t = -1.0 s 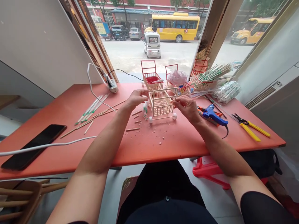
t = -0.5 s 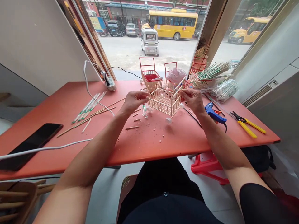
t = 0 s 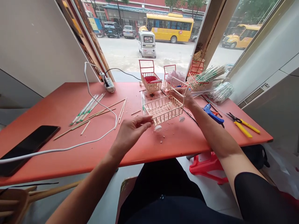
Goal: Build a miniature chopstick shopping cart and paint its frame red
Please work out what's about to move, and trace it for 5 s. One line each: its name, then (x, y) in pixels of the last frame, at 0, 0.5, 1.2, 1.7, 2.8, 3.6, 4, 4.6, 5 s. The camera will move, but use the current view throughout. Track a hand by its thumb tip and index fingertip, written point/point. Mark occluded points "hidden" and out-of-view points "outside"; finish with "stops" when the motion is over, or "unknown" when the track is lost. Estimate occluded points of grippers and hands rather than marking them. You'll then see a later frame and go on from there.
unpainted chopstick shopping cart: (164, 108) (162, 113) (163, 116) (162, 116) (160, 116) stops
left hand: (154, 123)/(153, 118) (171, 149)/(173, 130) (141, 89)/(142, 86) (152, 88)/(151, 87) (152, 91)/(150, 90) (142, 89)/(141, 85) (151, 87)/(148, 87) (153, 88)/(150, 88) (153, 89)/(150, 89)
right hand: (168, 92)/(167, 95) (158, 95)/(156, 98) (157, 97)/(154, 97) (177, 98)/(176, 99) (166, 98)/(165, 100) (178, 84)/(175, 89) (172, 87)/(172, 91) (172, 89)/(171, 94) (173, 90)/(173, 94)

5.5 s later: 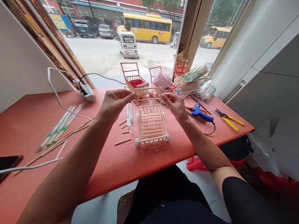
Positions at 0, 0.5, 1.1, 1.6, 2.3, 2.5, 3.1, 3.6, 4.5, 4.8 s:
left hand: (141, 94)/(136, 97) (142, 94)/(137, 97) (143, 96)/(138, 98) (137, 89)/(137, 94) (139, 86)/(139, 94) (140, 86)/(139, 95) (140, 86)/(141, 94) (137, 97)/(134, 99) stops
right hand: (160, 95)/(159, 98) (158, 96)/(160, 100) (159, 95)/(158, 99) (159, 95)/(158, 99) (163, 90)/(159, 95) (163, 87)/(159, 93) (157, 84)/(157, 93) (162, 93)/(162, 96) (159, 95)/(161, 100) (159, 95)/(158, 99)

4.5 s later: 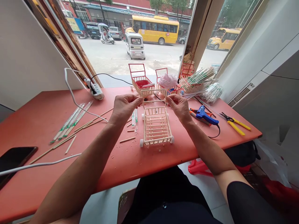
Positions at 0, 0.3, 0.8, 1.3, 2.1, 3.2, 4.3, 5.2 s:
unpainted chopstick shopping cart: (156, 124) (156, 124) (157, 124) (158, 125) (158, 125) (158, 124) (160, 119) (156, 108)
left hand: (143, 99)/(143, 102) (144, 98)/(143, 103) (144, 99)/(144, 103) (148, 98)/(144, 104) (147, 101)/(146, 104) (148, 102)/(146, 104) (142, 103)/(142, 96) (142, 111)/(143, 111)
right hand: (165, 97)/(166, 101) (165, 96)/(164, 100) (163, 97)/(163, 101) (164, 97)/(164, 101) (166, 98)/(166, 102) (166, 98)/(166, 102) (171, 94)/(170, 98) (158, 76)/(159, 84)

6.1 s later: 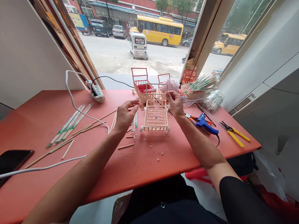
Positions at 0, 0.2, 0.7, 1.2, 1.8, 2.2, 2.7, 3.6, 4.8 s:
left hand: (139, 105)/(140, 101) (144, 98)/(143, 95) (147, 95)/(144, 99) (145, 98)/(144, 102) (145, 98)/(144, 102) (147, 97)/(144, 101) (145, 98)/(145, 101) stops
right hand: (165, 91)/(166, 95) (164, 91)/(166, 96) (161, 94)/(162, 98) stops

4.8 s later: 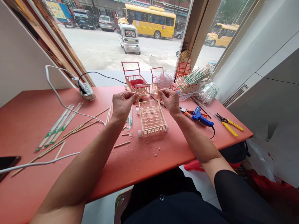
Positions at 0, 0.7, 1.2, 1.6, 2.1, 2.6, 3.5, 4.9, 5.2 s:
left hand: (140, 95)/(139, 97) (139, 94)/(138, 98) (136, 91)/(135, 94) (136, 110)/(137, 105) (137, 111)/(140, 110) (139, 112)/(141, 110) (139, 112)/(141, 115) (140, 114)/(143, 115) (140, 113)/(141, 113)
right hand: (156, 88)/(156, 94) (155, 89)/(156, 94) (158, 89)/(157, 94) (160, 100)/(165, 112) (155, 112)/(165, 119) (163, 112)/(168, 116) (164, 109)/(168, 113) (162, 111)/(164, 116) (162, 110)/(163, 115)

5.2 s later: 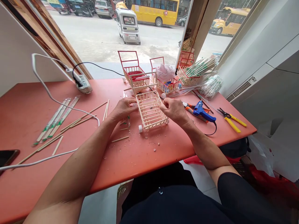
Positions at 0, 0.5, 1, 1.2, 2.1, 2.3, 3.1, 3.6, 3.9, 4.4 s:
plastic-wrapped chopstick pair: (125, 97) (122, 111) (125, 102) (109, 95) (124, 108) (124, 108) (124, 108) hidden hidden hidden
plastic-wrapped chopstick pair: (129, 123) (125, 115) (127, 102) (108, 101) (125, 135) (130, 144) stops
left hand: (139, 107)/(141, 107) (125, 106)/(129, 102) (121, 108)/(124, 102) (108, 102)/(109, 97) unknown
right hand: (162, 104)/(164, 110) (163, 104)/(164, 109) (162, 104)/(164, 109) (161, 104)/(164, 109) (158, 99)/(165, 108) (158, 96)/(164, 107) (158, 95)/(158, 97) (151, 103)/(151, 104) (155, 99)/(157, 103) (162, 97)/(163, 102)

